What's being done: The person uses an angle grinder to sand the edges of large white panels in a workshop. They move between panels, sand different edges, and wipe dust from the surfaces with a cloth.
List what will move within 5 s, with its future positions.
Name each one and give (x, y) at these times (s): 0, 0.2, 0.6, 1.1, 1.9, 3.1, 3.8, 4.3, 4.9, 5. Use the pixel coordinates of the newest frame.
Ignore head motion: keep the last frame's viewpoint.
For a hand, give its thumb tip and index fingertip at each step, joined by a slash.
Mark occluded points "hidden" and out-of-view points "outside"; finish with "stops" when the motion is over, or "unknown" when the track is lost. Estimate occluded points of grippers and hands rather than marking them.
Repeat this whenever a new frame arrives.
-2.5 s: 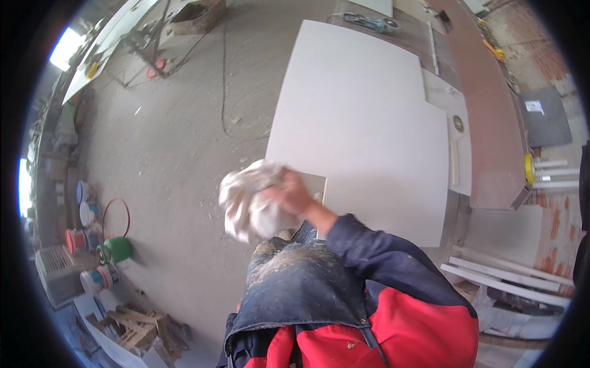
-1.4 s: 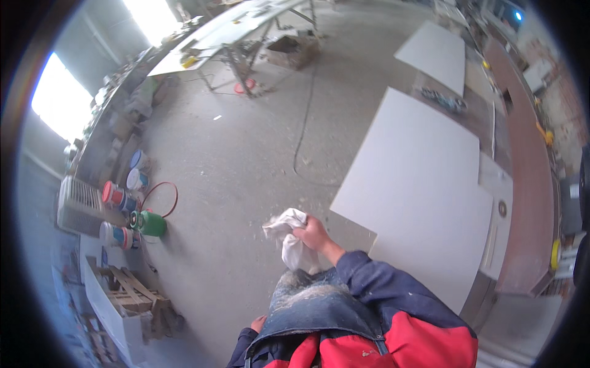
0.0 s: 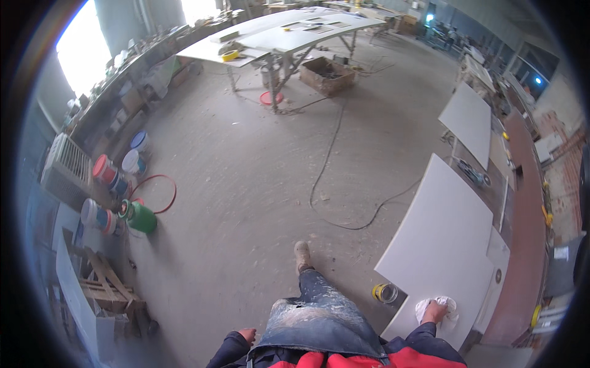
white cloth rag: (436, 310) (422, 282) (322, 176) (240, 151) (211, 42) (223, 47) stops
L-shaped stone trim pieces: (229, 39) (229, 39) (229, 39) (229, 39) (229, 39) (223, 45) (235, 41) (210, 45) (223, 43) (229, 40)
left hand: (254, 341)/(255, 335) (248, 329)/(248, 324) (225, 255)/(227, 255) (201, 258)/(202, 259) (170, 183)/(168, 184) (148, 122)/(147, 123) (150, 105)/(150, 108) (153, 98)/(153, 98) (169, 78)/(168, 78) (173, 75)/(172, 76)
right hand: (436, 302)/(443, 305) (419, 271)/(428, 272) (321, 172)/(326, 166) (236, 143)/(242, 142) (213, 41)/(218, 38) (229, 48)/(235, 46) (238, 46)/(244, 43) (204, 56)/(210, 53) (216, 53)/(222, 51) (221, 51)/(226, 49)

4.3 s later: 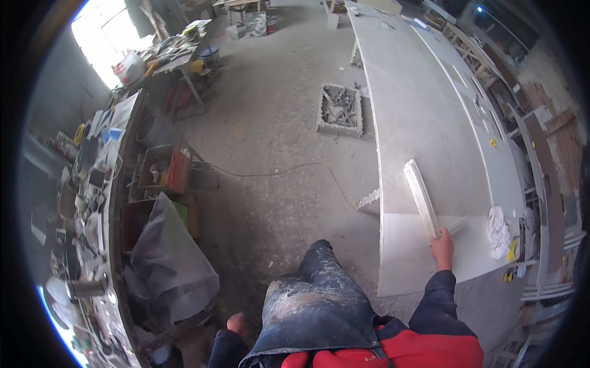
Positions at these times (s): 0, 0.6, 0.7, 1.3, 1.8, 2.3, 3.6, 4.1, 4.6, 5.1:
L-shaped stone trim pieces: (424, 202) (406, 168) (406, 154) (394, 107) (389, 85) (376, 41) stops
left hand: (244, 322)/(243, 323) (221, 264)/(216, 263) (223, 250)/(219, 251) (221, 157)/(218, 158) (246, 88)/(244, 92) outside outside outside outside outside
right hand: (430, 236)/(441, 228) (416, 203)/(427, 199) (415, 191)/(426, 187) (404, 134)/(416, 133) (398, 109)/(407, 108) (373, 57)/(382, 52) (300, 95)/(303, 100) (297, 94)/(299, 99) (306, 126)/(309, 128) (277, 161)/(276, 161)

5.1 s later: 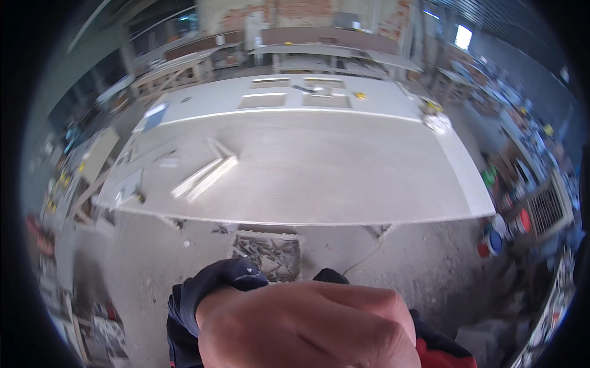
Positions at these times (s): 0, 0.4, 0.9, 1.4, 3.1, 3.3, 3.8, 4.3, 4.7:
left hand: outside outside (519, 290)/(528, 289) (444, 260)/(444, 259) (486, 152)/(483, 152) (486, 137)/(484, 137) (450, 162)/(445, 162) (447, 136)/(446, 137) (455, 99)/(453, 101)
right hand: (379, 308)/(378, 309) (356, 339)/(355, 341) (373, 349)/(371, 350) (402, 345)/(399, 345) (483, 232)/(482, 232) (483, 214)/(481, 216) (482, 165)/(481, 167) (481, 159)/(481, 160) (478, 145)/(478, 146)

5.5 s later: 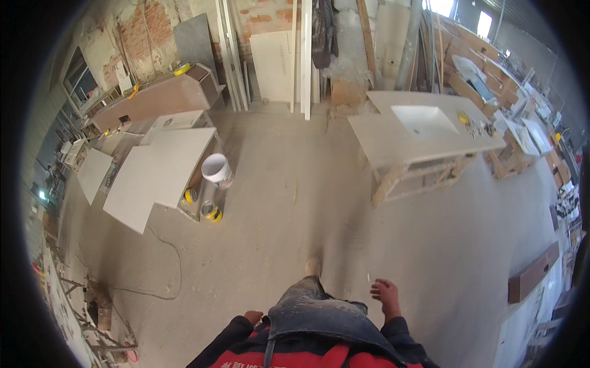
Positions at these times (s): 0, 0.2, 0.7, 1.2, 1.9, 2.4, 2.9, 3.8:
narrow white stone strip: hidden hidden hidden hidden (228, 76) (228, 76) (228, 76) (235, 53)
left hand: (263, 320)/(261, 317) (270, 262)/(269, 263) (258, 212)/(257, 214) (263, 201)/(262, 203) (253, 105)/(254, 109) (237, 114)/(237, 115) (220, 63)/(218, 66) (230, 47)/(227, 49)
right hand: (377, 283)/(376, 280) (369, 241)/(368, 239) (333, 140)/(332, 142) (309, 102)/(309, 104) (296, 82)/(297, 85) (277, 66)/(278, 68) (280, 67)/(282, 70) (266, 66)/(269, 68)

